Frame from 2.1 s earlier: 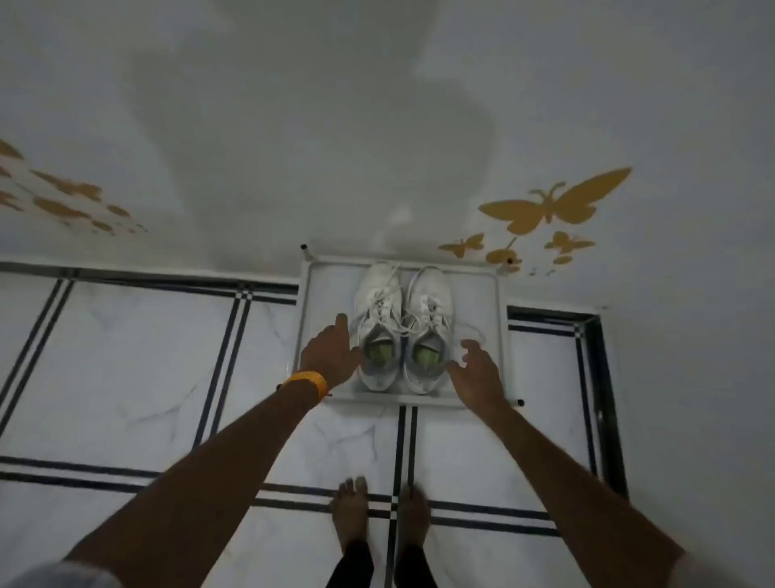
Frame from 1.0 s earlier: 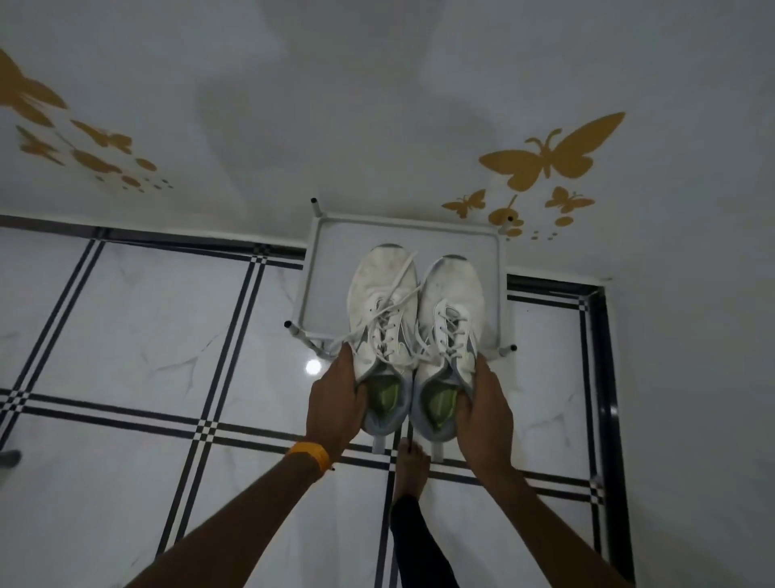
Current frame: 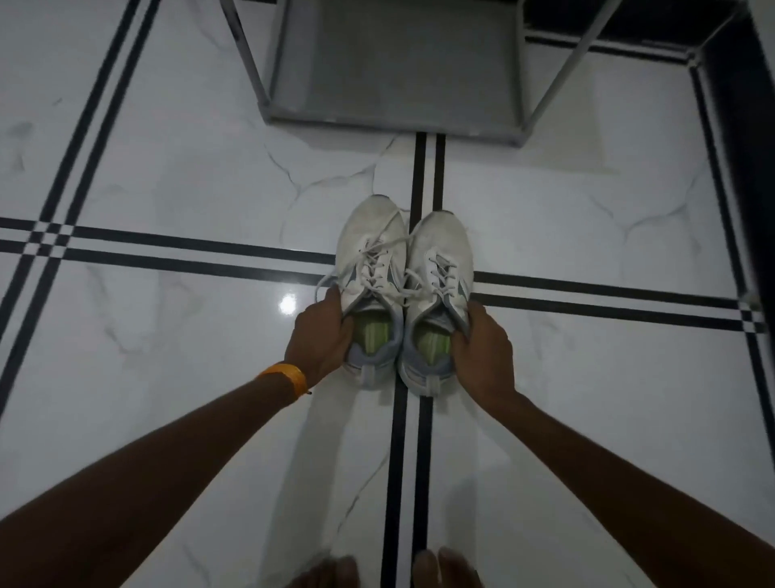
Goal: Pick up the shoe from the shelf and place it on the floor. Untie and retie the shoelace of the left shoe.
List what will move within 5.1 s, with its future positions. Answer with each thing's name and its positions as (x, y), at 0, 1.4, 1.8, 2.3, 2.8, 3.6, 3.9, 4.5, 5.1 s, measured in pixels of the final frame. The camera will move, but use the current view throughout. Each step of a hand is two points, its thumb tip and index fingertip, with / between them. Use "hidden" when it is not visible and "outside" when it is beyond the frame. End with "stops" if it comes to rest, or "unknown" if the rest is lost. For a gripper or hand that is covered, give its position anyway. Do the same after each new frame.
white sneaker with laces: (372, 289) (375, 299) (375, 301) (373, 305) (371, 322) (374, 336) stops
white sneaker with laces: (437, 301) (443, 321) stops
left hand: (354, 305)/(344, 297) (361, 275)/(358, 276) (367, 282)/(361, 281) (374, 295)/(346, 281) (375, 261)/(345, 270) (402, 203)/(395, 233) (383, 212)/(379, 220) (419, 211)/(405, 179) (394, 203)/(384, 219)
right hand: (458, 326)/(461, 310) (394, 284)/(389, 273) (392, 285)/(396, 285) (380, 296)/(402, 300) (400, 278)/(421, 287) (405, 218)/(405, 232) (423, 193)/(430, 194) (429, 149)/(421, 134) (395, 197)/(391, 195)

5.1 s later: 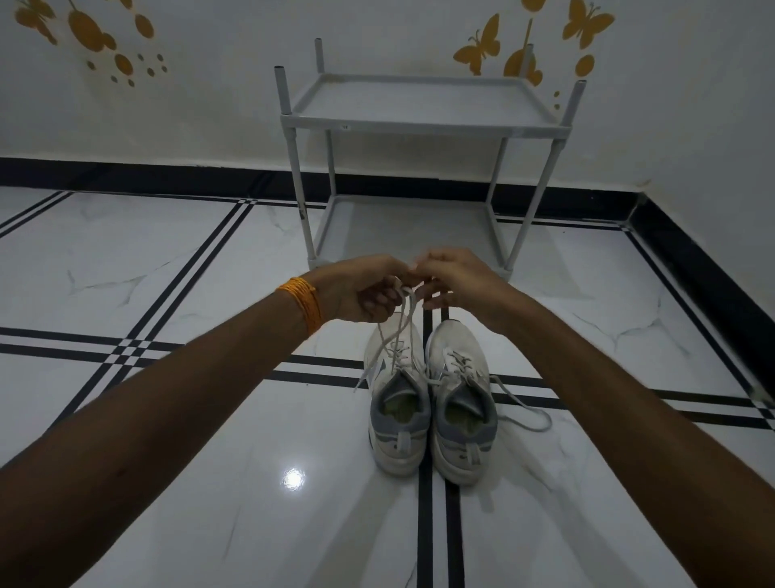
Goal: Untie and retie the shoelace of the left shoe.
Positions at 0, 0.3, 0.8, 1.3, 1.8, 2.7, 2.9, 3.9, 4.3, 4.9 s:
left hand: (409, 284)/(403, 289) (400, 279)/(401, 287) (292, 343)/(295, 339) (337, 355)/(334, 338) (385, 364)/(382, 366) (386, 375)/(382, 372) (385, 372)/(377, 376) (404, 358)/(405, 351) (409, 356)/(394, 349) (402, 360)/(398, 360)
right hand: (410, 274)/(407, 276) (406, 285)/(415, 295) (523, 375)/(532, 370) (481, 363)/(492, 352) (419, 374)/(418, 374) (389, 353)/(383, 356) (393, 359)/(387, 348) (398, 371)/(391, 356) (395, 375)/(388, 354) (406, 366)/(402, 363)

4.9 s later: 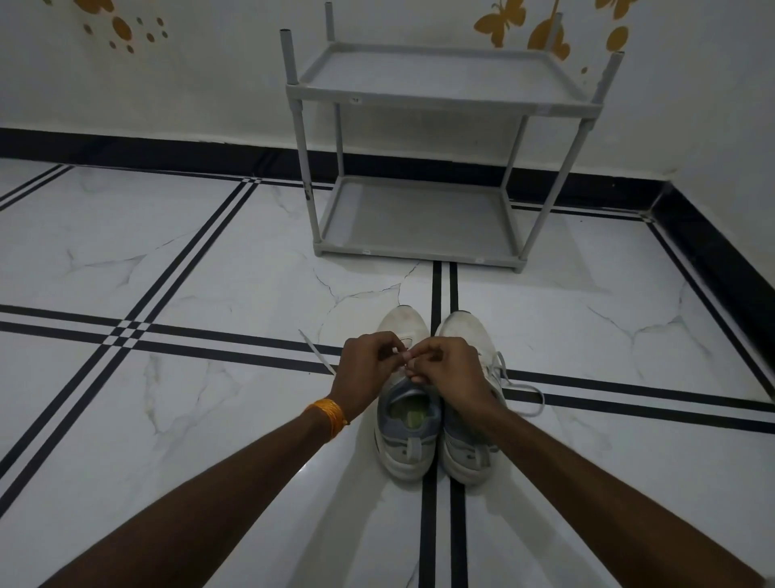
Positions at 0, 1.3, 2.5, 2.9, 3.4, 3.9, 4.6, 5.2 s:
white sneaker with laces: (406, 393) (408, 400) (405, 397) (403, 397) (400, 396) (400, 401) (399, 403) (347, 398)
white sneaker with laces: (469, 399) (469, 399) (469, 399) (469, 399) (469, 399) (469, 399) (469, 399) (486, 411)
left hand: (410, 352)/(405, 352) (394, 356)/(397, 368) (351, 362)/(357, 366) (343, 365)/(348, 367) (340, 375)/(355, 371) (379, 353)/(382, 346) (370, 391)/(371, 381) (360, 360)/(355, 324)
right hand: (413, 359)/(409, 355) (416, 360)/(422, 367) (445, 389)/(444, 367) (453, 384)/(451, 374) (451, 382)/(449, 379) (410, 391)/(418, 359) (435, 400)/(431, 388) (444, 373)/(427, 353)

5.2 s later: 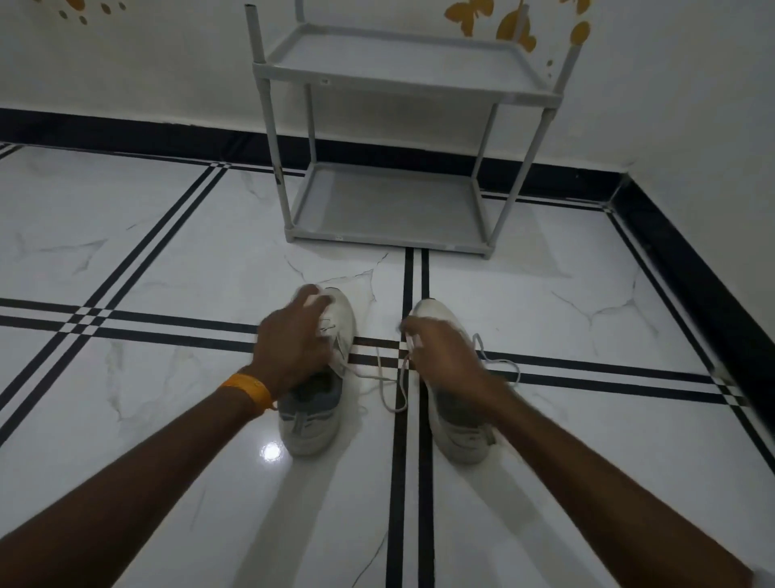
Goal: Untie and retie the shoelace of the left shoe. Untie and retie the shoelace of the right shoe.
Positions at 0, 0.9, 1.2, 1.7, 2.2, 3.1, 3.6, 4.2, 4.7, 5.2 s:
white sneaker with laces: (451, 382) (444, 386) (442, 386) (447, 387) (451, 386) (455, 388) (454, 388) (452, 387) (440, 380) (429, 374)
left hand: (332, 342)/(327, 306) (439, 374)/(439, 370) (437, 376)/(435, 374) (483, 301)/(454, 299) (493, 255)/(465, 270) (457, 253)/(460, 225) (455, 256)/(453, 269) (438, 253)/(445, 266) (334, 281)/(334, 267) (403, 341)/(406, 327)
right hand: (414, 352)/(398, 334) (446, 388)/(470, 384) (441, 386)/(467, 388) (469, 270)/(485, 287) (492, 233)/(479, 198) (485, 171)/(485, 176) (480, 253)/(478, 263) (451, 267)/(459, 269) (548, 325)/(548, 330) (482, 362)/(482, 355)

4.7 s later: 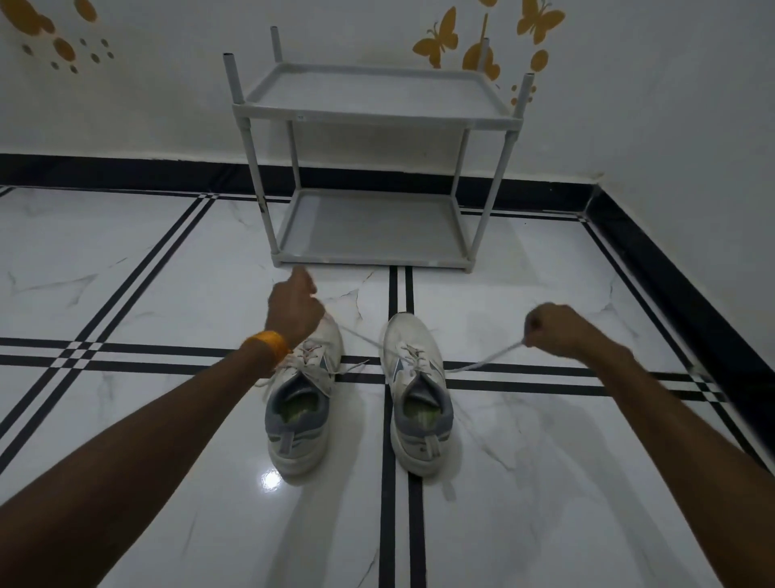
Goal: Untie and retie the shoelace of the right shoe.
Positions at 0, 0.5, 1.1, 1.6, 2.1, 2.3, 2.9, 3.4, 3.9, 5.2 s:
left hand: (316, 302)/(316, 289) (386, 356)/(389, 343) (375, 371)/(387, 357) (383, 377)/(381, 373) (383, 375)/(381, 372) (384, 372)/(380, 371) (399, 343)/(403, 343) (408, 356)/(406, 356) (414, 356)/(408, 354) (408, 367)/(406, 366)
right hand: (522, 333)/(523, 338) (463, 372)/(464, 366) (435, 377)/(439, 381) (406, 360)/(399, 367) (408, 356)/(398, 346) (402, 369)/(400, 350) (401, 370)/(399, 349) (404, 376)/(401, 354) (403, 376)/(398, 353) (414, 360)/(413, 360)

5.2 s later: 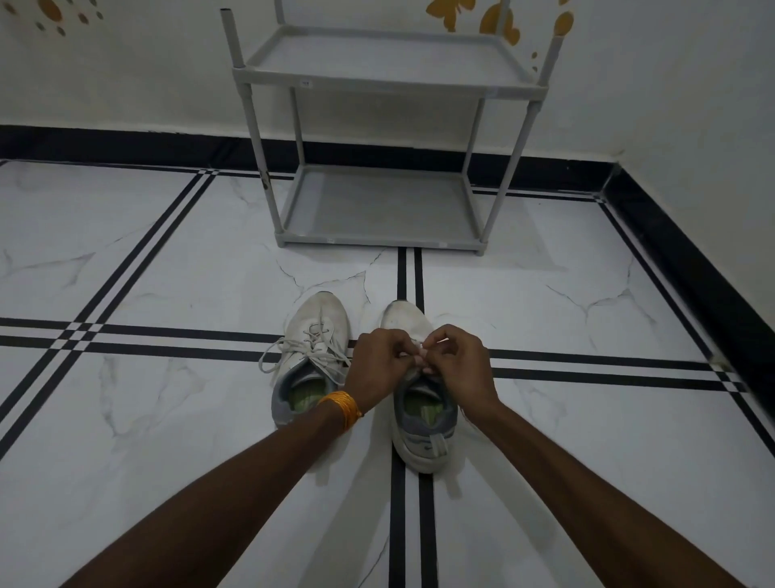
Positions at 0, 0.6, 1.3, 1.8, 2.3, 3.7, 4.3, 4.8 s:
left hand: (420, 354)/(417, 353) (417, 349)/(420, 350) (417, 354)/(419, 366) (384, 366)/(383, 357) (381, 357)/(381, 360) (353, 346)/(349, 345) (392, 350)/(375, 336) (396, 369)/(399, 365)
right hand: (426, 347)/(425, 347) (424, 360)/(426, 361) (420, 359)/(428, 357) (460, 376)/(467, 385) (463, 364)/(464, 382) (452, 375)/(465, 398) (459, 377)/(460, 376) (427, 376)/(432, 371)

